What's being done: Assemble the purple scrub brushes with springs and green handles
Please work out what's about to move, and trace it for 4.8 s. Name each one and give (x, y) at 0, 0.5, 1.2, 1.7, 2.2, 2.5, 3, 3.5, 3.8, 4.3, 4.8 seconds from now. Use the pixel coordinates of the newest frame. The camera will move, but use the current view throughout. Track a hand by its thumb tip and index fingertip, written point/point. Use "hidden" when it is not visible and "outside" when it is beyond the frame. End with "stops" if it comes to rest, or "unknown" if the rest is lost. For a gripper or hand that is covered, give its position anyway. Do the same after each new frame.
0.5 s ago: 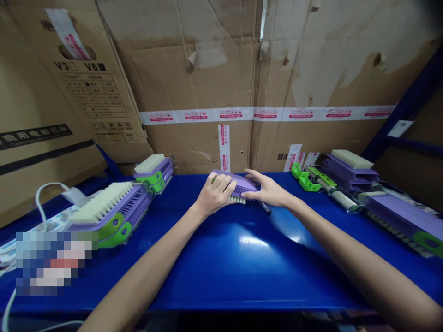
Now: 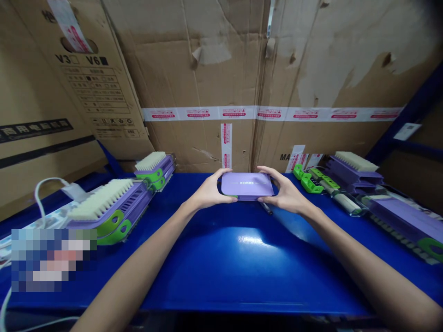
purple scrub brush body: (247, 185) (250, 187) (259, 181) (248, 185) (274, 176) (271, 175) (277, 177) stops
green handle end cap: (233, 197) (234, 196) (209, 188) (224, 197) (224, 197) (224, 197) (224, 197) (224, 197) (224, 197) (224, 197) (230, 195)
green pusher plate: hidden hidden hidden hidden hidden (260, 172) (260, 186) (330, 180) (336, 186) (350, 199) (350, 199)
metal coil spring: hidden hidden hidden hidden (213, 160) (239, 174) (246, 187) (235, 166) (232, 175) (258, 207) hidden
left hand: (236, 201)/(233, 171) (238, 201)/(235, 174) (220, 188)/(217, 179) (227, 184)/(231, 179) (208, 165)/(202, 166) (228, 177)/(221, 174) (242, 190)/(243, 183) (234, 174)/(233, 180) (237, 178)/(234, 182) (274, 221)/(266, 194) (236, 188)/(234, 177)
right hand: (258, 199)/(256, 168) (260, 200)/(258, 168) (269, 191)/(270, 163) (257, 196)/(257, 166) (275, 181)/(286, 164) (267, 172)/(266, 164) (258, 181)/(256, 174) (326, 182)/(328, 180) (340, 191)/(344, 193) (265, 194)/(262, 184) (323, 201)/(321, 194)

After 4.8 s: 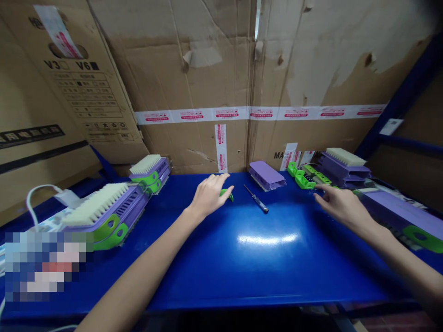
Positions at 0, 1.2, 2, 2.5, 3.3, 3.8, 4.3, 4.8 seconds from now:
purple scrub brush body: (267, 175) (267, 175) (267, 175) (267, 175) (262, 171) (239, 187) (216, 184) (221, 185)
green handle end cap: (226, 194) (241, 192) (313, 197) (315, 193) (319, 196) stops
left hand: (232, 188)/(229, 177) (242, 192)/(234, 193) (232, 201)/(227, 195) (232, 202)/(228, 196) (234, 200)/(228, 184) (232, 197)/(233, 177) (220, 187)/(203, 170) (223, 189)/(208, 172)
right hand: (316, 196)/(314, 190) (264, 206)/(266, 189) (318, 205)/(323, 207) (314, 198)/(323, 199) (271, 166)/(268, 168) (262, 170)/(252, 185) (259, 188)/(257, 187) (255, 195)/(252, 189)

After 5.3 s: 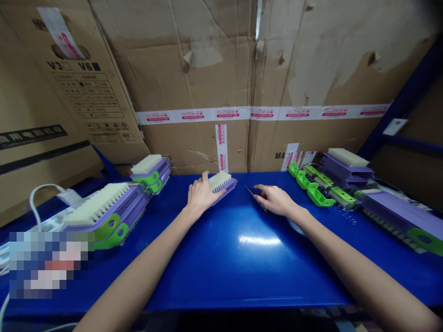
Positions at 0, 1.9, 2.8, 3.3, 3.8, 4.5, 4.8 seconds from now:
purple scrub brush body: (221, 185) (223, 189) (252, 203) (333, 205) (384, 206) stops
purple scrub brush body: (401, 217) (346, 179) (270, 179) stops
green handle end cap: (425, 241) (366, 211) (307, 196) (283, 191) stops
left hand: (224, 190)/(208, 173) (236, 200)/(217, 177) (250, 227)/(251, 173) (223, 194)/(216, 175) (220, 196)/(214, 180) (219, 196)/(213, 181) unknown
right hand: (255, 195)/(253, 188) (323, 185)/(334, 168) (260, 216)/(243, 190) unknown

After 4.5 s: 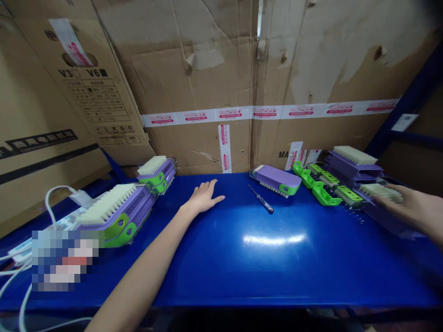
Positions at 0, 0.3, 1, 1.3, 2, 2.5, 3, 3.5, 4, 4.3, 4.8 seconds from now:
purple scrub brush body: (388, 205) (390, 206) (399, 212) stops
screwdriver: (262, 200) (262, 200) (262, 200) (262, 200) (262, 200) (262, 200) (262, 200) (262, 200) (204, 222) (213, 219) (264, 185)
purple scrub brush body: (277, 179) (277, 179) (263, 176) (247, 180) (243, 180) (231, 186) stops
clear plastic cover: (255, 172) (255, 172) (250, 170) (265, 174) (262, 181) (266, 184) (265, 189) (268, 190) stops
white soap bar: (258, 168) (258, 168) (263, 170) (265, 171) (261, 178) (246, 186) (248, 187) (245, 188) stops
green handle end cap: (288, 190) (288, 190) (252, 187) (238, 186) hidden hidden hidden hidden hidden hidden hidden

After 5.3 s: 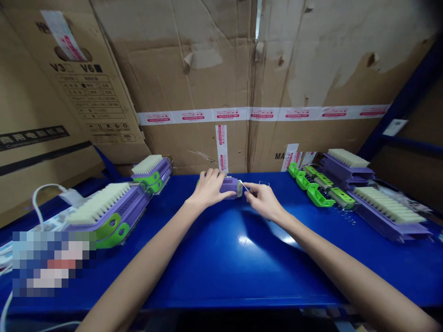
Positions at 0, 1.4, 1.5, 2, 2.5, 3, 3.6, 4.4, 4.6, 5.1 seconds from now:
screwdriver: (246, 188) (249, 189) (259, 177) (265, 186) (274, 202) stops
purple scrub brush body: (224, 187) (216, 188) (215, 189) (213, 189) (221, 191) (219, 191) (220, 190) (226, 190) (235, 191) (239, 189)
clear plastic cover: (264, 192) (264, 192) (264, 192) (264, 192) (264, 192) (255, 190) (359, 214) (367, 225) stops
white soap bar: (239, 188) (240, 191) (240, 190) (247, 180) (263, 176) (256, 187) (362, 212) (365, 221) stops
green handle end cap: hidden (202, 184) (202, 184) (202, 183) (199, 186) hidden hidden hidden hidden (221, 192)
left hand: (234, 193)/(227, 178) (244, 187)/(242, 182) (245, 187)/(241, 182) (250, 176)/(244, 172) (240, 179)/(236, 172) (224, 191)/(217, 180) (224, 191)/(217, 181) (228, 198)/(222, 183) (234, 199)/(232, 192) (233, 205)/(226, 174)
right hand: (245, 191)/(239, 182) (255, 194)/(254, 193) (264, 186)/(264, 186) (266, 180)/(266, 170) (258, 179)/(261, 171) (259, 189)/(260, 189) (373, 221)/(373, 218) (299, 202)/(302, 187) (245, 205)/(248, 173) (248, 203)/(242, 170)

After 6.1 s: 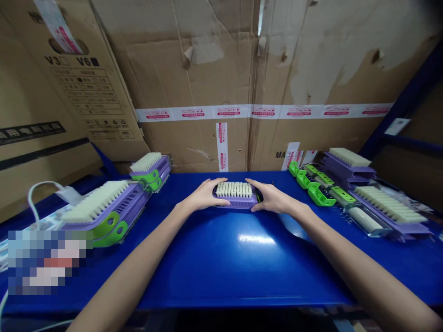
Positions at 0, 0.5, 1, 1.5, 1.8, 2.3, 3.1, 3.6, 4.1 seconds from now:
purple scrub brush body: (235, 195) (234, 193) (231, 193) (230, 184) stops
green pusher plate: hidden (258, 195) (258, 196) (296, 165) (260, 180) (257, 174) (372, 217) stops
metal coil spring: hidden hidden hidden hidden (249, 180) (239, 176) (224, 186) (256, 202) (259, 193)
left hand: (231, 205)/(227, 180) (228, 201)/(225, 181) (224, 199)/(223, 181) (227, 191)/(223, 170) (238, 187)/(244, 177) (234, 183)/(234, 182) (234, 186)/(232, 185) (248, 202)/(249, 198) (269, 228)/(269, 208)
right hand: (252, 210)/(244, 178) (261, 205)/(251, 180) (260, 200)/(249, 183) (298, 172)/(292, 158) (265, 184)/(257, 168) (259, 183)/(260, 161) (368, 217)/(365, 219) (268, 209)/(266, 188) (264, 192)/(263, 180)

